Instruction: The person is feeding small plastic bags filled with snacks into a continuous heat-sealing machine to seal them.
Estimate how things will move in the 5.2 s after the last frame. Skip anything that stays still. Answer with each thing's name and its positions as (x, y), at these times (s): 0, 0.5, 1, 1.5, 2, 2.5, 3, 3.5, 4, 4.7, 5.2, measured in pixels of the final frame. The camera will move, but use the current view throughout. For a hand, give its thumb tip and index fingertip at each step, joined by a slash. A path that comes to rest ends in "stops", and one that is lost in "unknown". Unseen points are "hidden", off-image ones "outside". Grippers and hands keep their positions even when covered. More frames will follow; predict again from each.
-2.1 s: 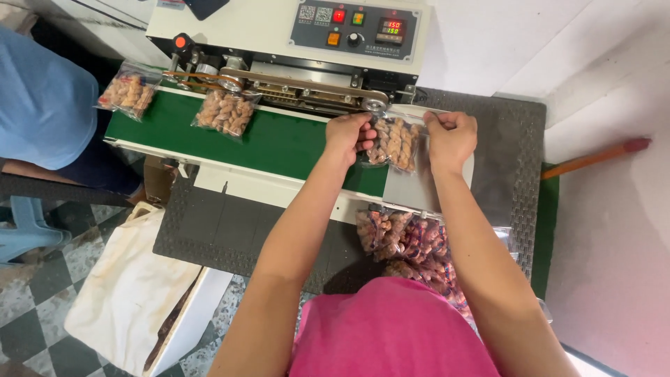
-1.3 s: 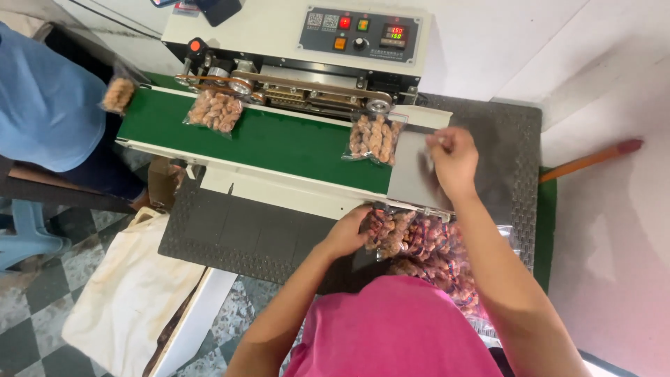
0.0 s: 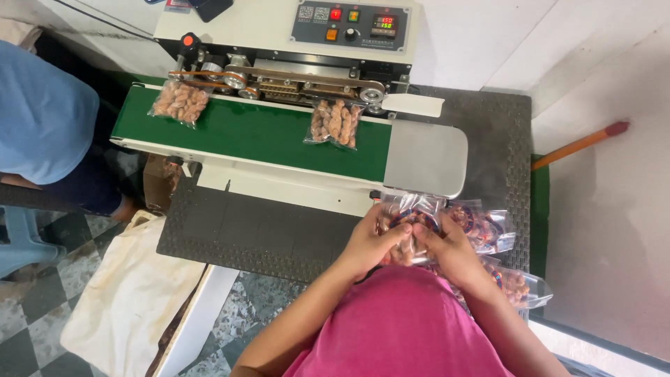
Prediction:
clear bag of twisted snacks: (409, 227) (415, 249) (413, 253) (414, 255) (413, 236) (412, 216) (407, 170) (425, 135) (404, 121) (382, 117) (347, 122)
left hand: (418, 232)/(406, 217) (417, 226)/(408, 224) (416, 231)/(413, 225) (416, 224)/(407, 230) (404, 201)/(408, 206) (397, 181)/(402, 190) (394, 148)/(392, 153) (399, 123)/(397, 127) (376, 111)/(373, 115) (359, 109)/(355, 112) (374, 245)/(374, 224)
right hand: (416, 224)/(421, 231) (421, 213)/(416, 215) (409, 235)/(415, 226) (417, 234)/(416, 222) (435, 211)/(434, 214) (449, 195)/(439, 206) (434, 154)/(434, 159) (445, 123)/(445, 124) (430, 110)/(435, 111) (416, 108)/(433, 109) (414, 103)/(441, 99)

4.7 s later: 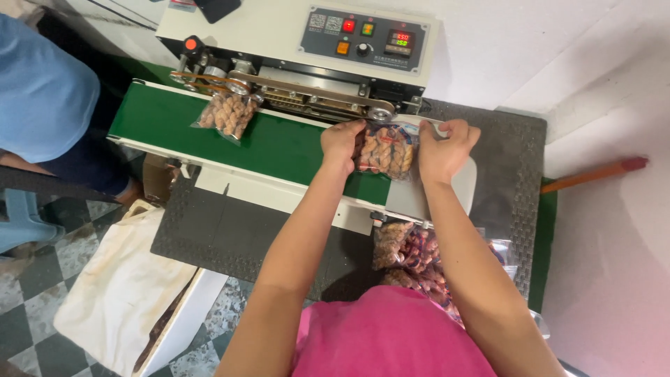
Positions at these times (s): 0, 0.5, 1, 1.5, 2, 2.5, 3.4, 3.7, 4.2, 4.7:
clear bag of twisted snacks: (386, 149) (241, 179) stops
clear bag of twisted snacks: (396, 245) (396, 245) (406, 246) (399, 264) (411, 279) (403, 296) (403, 286) (403, 280) (393, 287) (394, 289)
left hand: (365, 122)/(361, 123) (370, 264)/(371, 243) (392, 259)/(387, 233) (396, 280)/(394, 254) (414, 274)/(401, 261) (399, 263)/(400, 262) (397, 254)/(399, 263) (395, 239)/(394, 244) (393, 261)/(391, 262) (389, 252)/(391, 259)
right hand: (424, 127)/(442, 131) (422, 123)/(452, 123) (442, 228)/(465, 217) (404, 273)/(413, 253) (412, 272)/(415, 251) (410, 276)/(413, 262) (428, 266)/(429, 279) (422, 261)/(427, 257) (409, 259)/(407, 255) (416, 261)/(417, 266)

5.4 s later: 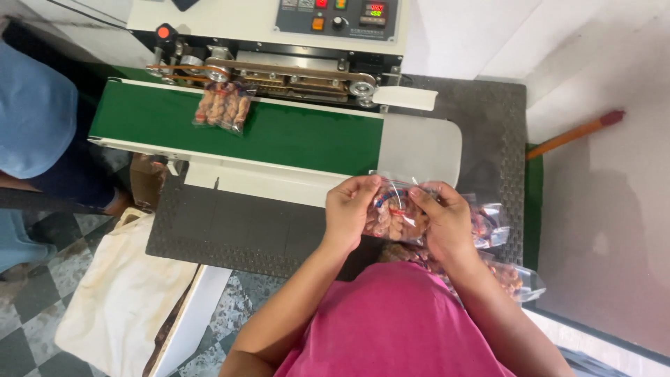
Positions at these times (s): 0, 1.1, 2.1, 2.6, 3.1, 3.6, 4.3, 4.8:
clear bag of twisted snacks: (396, 210) (400, 135) (392, 167) (381, 171) (389, 169) (407, 139) (393, 109) (371, 112)
left hand: (381, 181)/(381, 183) (400, 181)/(391, 173) (376, 155)/(375, 165) (365, 156)/(369, 171) (376, 152)/(378, 163) (380, 133)/(379, 135) (366, 104)/(363, 108) (353, 102)/(347, 107)
right hand: (413, 188)/(419, 189) (402, 180)/(395, 169) (414, 164)/(415, 168) (412, 167)/(408, 167) (427, 158)/(427, 162) (431, 134)/(431, 138) (419, 103)/(423, 105) (403, 99)/(409, 101)

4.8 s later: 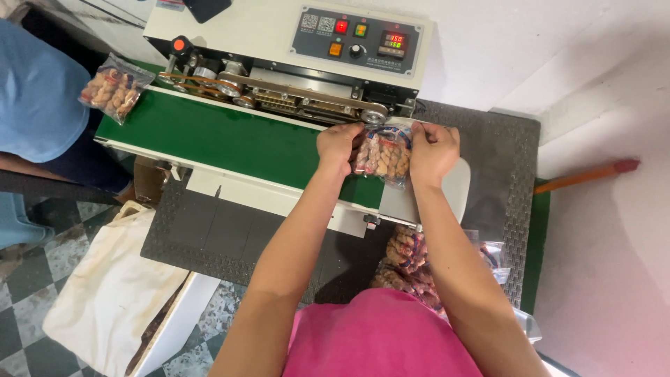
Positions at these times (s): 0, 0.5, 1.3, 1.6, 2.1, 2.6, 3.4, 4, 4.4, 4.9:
clear bag of twisted snacks: (383, 153) (366, 151) (325, 184) stops
clear bag of twisted snacks: hidden hidden (400, 287) (400, 287) (398, 286) (405, 289) (414, 284) (443, 288) (420, 284) (408, 279)
left hand: (364, 124)/(359, 127) (350, 123)/(345, 125) (295, 152)/(297, 149) (287, 148)/(287, 148) (303, 200)/(298, 189) (279, 154)/(286, 161) (383, 293)/(393, 267) (429, 324)/(436, 267) (397, 300)/(399, 268) (397, 305)/(398, 264)
right hand: (415, 127)/(422, 130) (406, 127)/(412, 129) (419, 248)/(419, 245) (421, 284)/(428, 291) (413, 290)/(416, 286) (417, 301)/(425, 297) (429, 292)/(431, 288) (461, 308)/(506, 259) (425, 291)/(431, 290) (404, 289)/(411, 250)

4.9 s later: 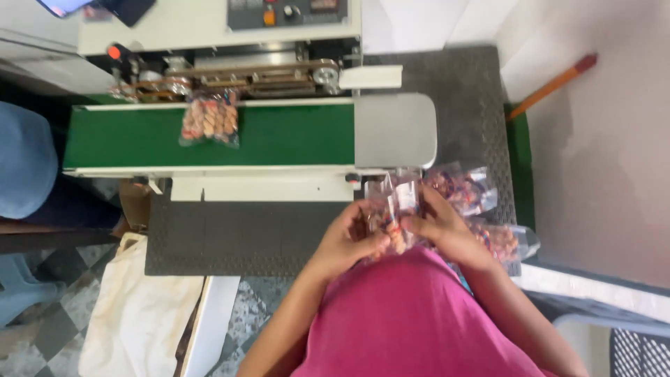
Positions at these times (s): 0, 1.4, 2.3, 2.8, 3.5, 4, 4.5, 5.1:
clear bag of twisted snacks: (395, 215) (390, 227) (365, 144) (375, 105) (345, 94) (327, 98) (295, 100) (295, 100)
left hand: (390, 241)/(383, 205) (399, 227)/(388, 215) (354, 128)/(353, 132) (357, 97)/(356, 100) (327, 90)/(327, 93) (315, 90)/(315, 94) (380, 217)/(383, 212) (397, 236)/(398, 234)
right hand: (390, 222)/(393, 189) (395, 227)/(401, 210) (398, 126)/(398, 128) (406, 92)/(408, 95) (381, 77)/(387, 78) (372, 78)/(381, 80) (361, 79)/(383, 80) (412, 147)/(413, 148)

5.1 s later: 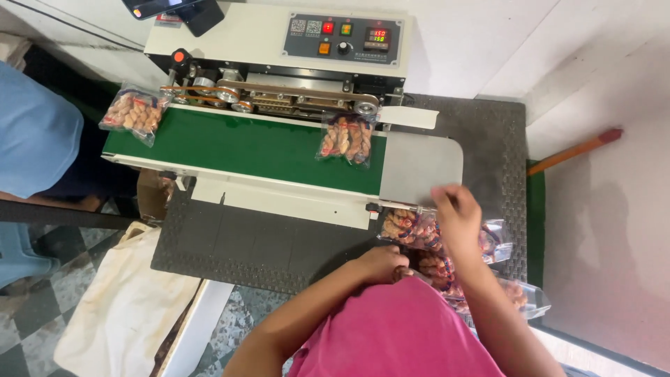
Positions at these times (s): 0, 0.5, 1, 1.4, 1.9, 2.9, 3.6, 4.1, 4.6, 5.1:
clear bag of twisted snacks: (415, 270) (408, 241) (411, 258) (411, 278) (411, 260) (407, 164) (385, 142) (371, 143) (345, 141) (345, 141)
left hand: (406, 273)/(406, 270) (416, 255)/(407, 228) (420, 260)/(407, 245) (417, 259)/(406, 259) (407, 232)/(402, 231) (387, 139)/(384, 141) (363, 118)/(360, 122) (344, 118)/(342, 121) (301, 157)/(300, 148) (325, 209)/(323, 204)
right hand: (437, 190)/(438, 191) (411, 248)/(416, 232) (404, 268)/(412, 245) (423, 255)/(419, 251) (433, 232)/(433, 225) (436, 141)/(437, 141) (414, 118)/(421, 120) (403, 117)/(413, 122) (418, 249)/(422, 231) (403, 244)/(412, 242)

